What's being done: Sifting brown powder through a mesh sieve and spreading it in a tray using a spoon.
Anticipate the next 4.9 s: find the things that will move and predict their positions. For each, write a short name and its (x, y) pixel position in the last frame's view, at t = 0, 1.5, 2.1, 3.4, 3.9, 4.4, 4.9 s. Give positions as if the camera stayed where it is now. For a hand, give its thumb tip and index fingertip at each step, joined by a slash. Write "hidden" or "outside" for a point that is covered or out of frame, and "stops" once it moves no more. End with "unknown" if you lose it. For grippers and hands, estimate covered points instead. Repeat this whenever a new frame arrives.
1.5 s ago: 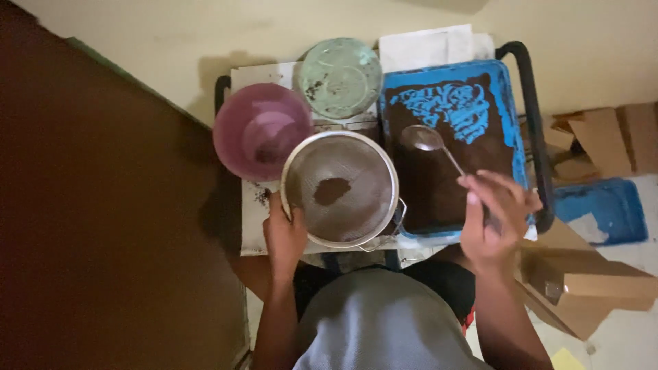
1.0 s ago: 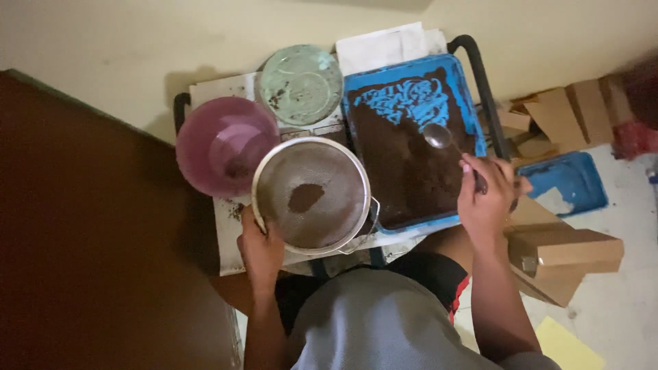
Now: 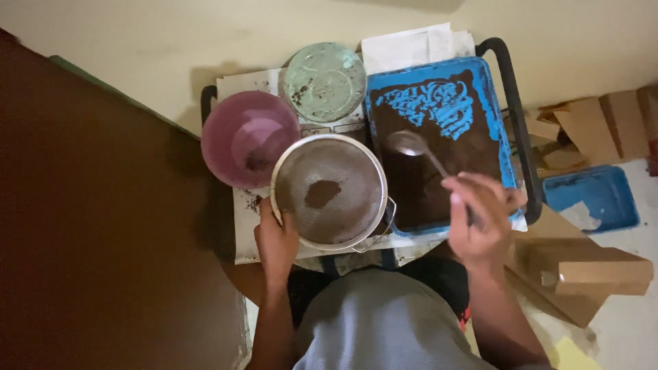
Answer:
metal spoon with dark handle: (430, 156) (438, 137) (458, 143) (474, 141) (468, 141) (455, 129) (466, 149)
right hand: (458, 186)/(450, 181) (462, 177)/(457, 169) (473, 152)/(469, 147) (485, 153)/(480, 148) (484, 153)/(479, 148) (472, 158)/(466, 151) (480, 159)/(475, 152)

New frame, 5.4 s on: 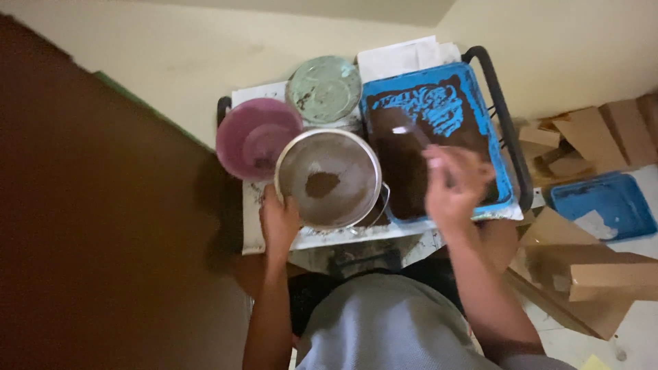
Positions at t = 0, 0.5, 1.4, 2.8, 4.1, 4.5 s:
metal spoon with dark handle: (415, 134) (417, 164) (422, 128) (439, 117) (420, 91) (437, 111)
left hand: (284, 199)/(275, 186) (277, 198)/(264, 183) (279, 202)/(273, 179) (274, 163)/(266, 169) (275, 175)/(269, 165) (273, 168)/(261, 171)
right hand: (434, 156)/(428, 148) (431, 187)/(424, 182) (442, 138)/(438, 133) (455, 120)/(446, 116) (436, 101)/(431, 94) (452, 113)/(444, 112)

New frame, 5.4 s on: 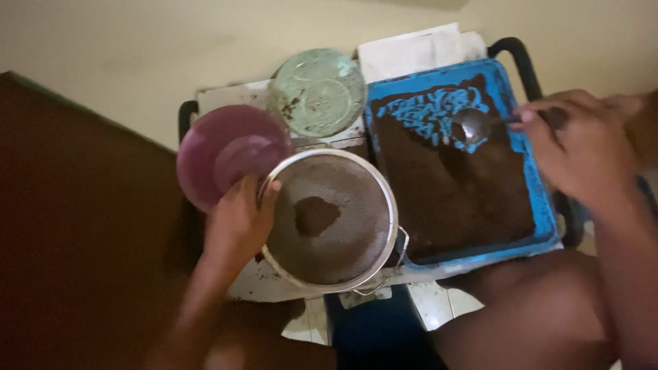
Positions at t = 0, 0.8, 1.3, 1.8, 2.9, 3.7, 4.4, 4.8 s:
metal spoon with dark handle: (498, 123) (510, 120) (492, 136) (462, 143) (421, 119) (420, 124) (423, 120) (409, 143)
right hand: (528, 119)/(526, 124) (533, 114)/(524, 118) (513, 128)/(505, 128) (516, 152)/(511, 142) (439, 120)/(430, 118) (452, 143)/(443, 136) (445, 123)/(435, 116) (447, 152)/(438, 148)

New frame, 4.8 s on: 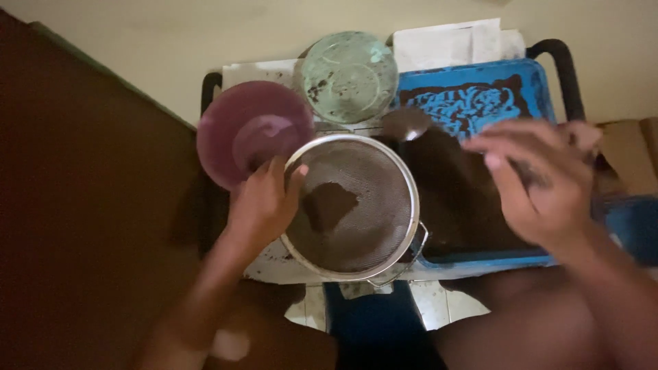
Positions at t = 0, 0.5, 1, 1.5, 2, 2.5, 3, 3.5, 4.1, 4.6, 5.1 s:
metal spoon with dark handle: (447, 136) (476, 112) (456, 122) (475, 101) (465, 94) (435, 100) (436, 119) (462, 103) (479, 107) (457, 116) (474, 104)
right hand: (487, 149)/(478, 143) (500, 119)/(493, 111) (477, 126)/(469, 123) (506, 113)/(497, 104) (493, 106)/(483, 100) (448, 120)/(441, 115) (455, 140)/(450, 136) (481, 114)/(469, 108) (510, 107)/(502, 104) (490, 136)/(479, 133) (486, 108)/(478, 104)

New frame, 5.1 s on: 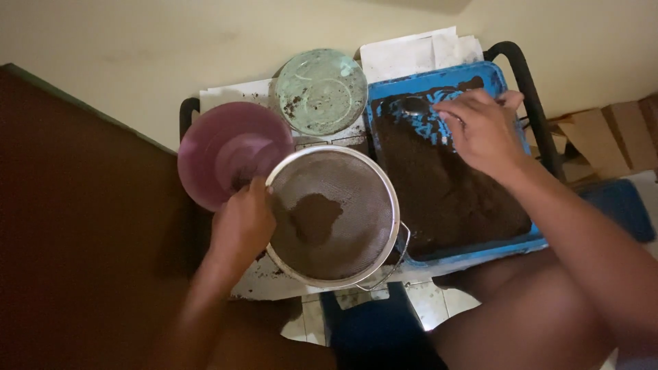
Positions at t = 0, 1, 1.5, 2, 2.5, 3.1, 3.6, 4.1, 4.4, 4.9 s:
metal spoon with dark handle: (432, 107) (416, 140) (435, 106) (409, 110) (436, 110) (405, 127) (408, 110) (431, 116) (437, 115) (411, 126)
right hand: (443, 110)/(436, 107) (456, 151)/(445, 140) (452, 110)/(443, 104) (425, 112)/(418, 114) (458, 108)/(450, 108) (431, 137)/(421, 131) (425, 111)/(417, 110) (449, 111)/(442, 109) (456, 108)/(449, 108) (448, 137)/(438, 131)

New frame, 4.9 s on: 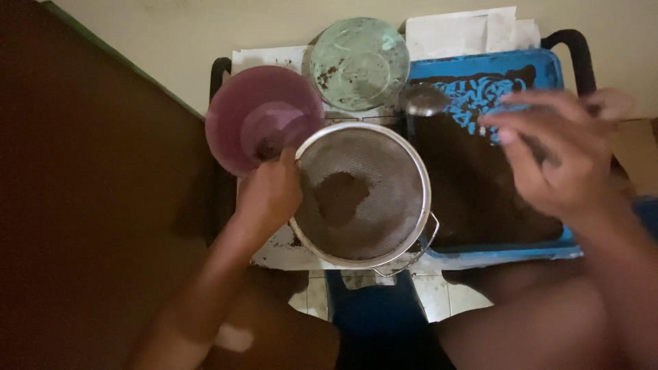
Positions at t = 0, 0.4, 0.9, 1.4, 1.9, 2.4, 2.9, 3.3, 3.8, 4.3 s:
metal spoon with dark handle: (463, 112) (484, 97) (478, 103) (460, 126) (482, 103) (496, 104) (474, 112) (484, 104) (496, 104) (496, 103)
right hand: (502, 127)/(493, 119) (505, 103)/(493, 96) (499, 102)/(489, 100) (511, 133)/(498, 125) (505, 108)/(494, 102) (531, 100)/(520, 101) (515, 133)/(504, 121) (507, 112)/(496, 106) (531, 104)/(519, 101) (529, 113)/(522, 104)

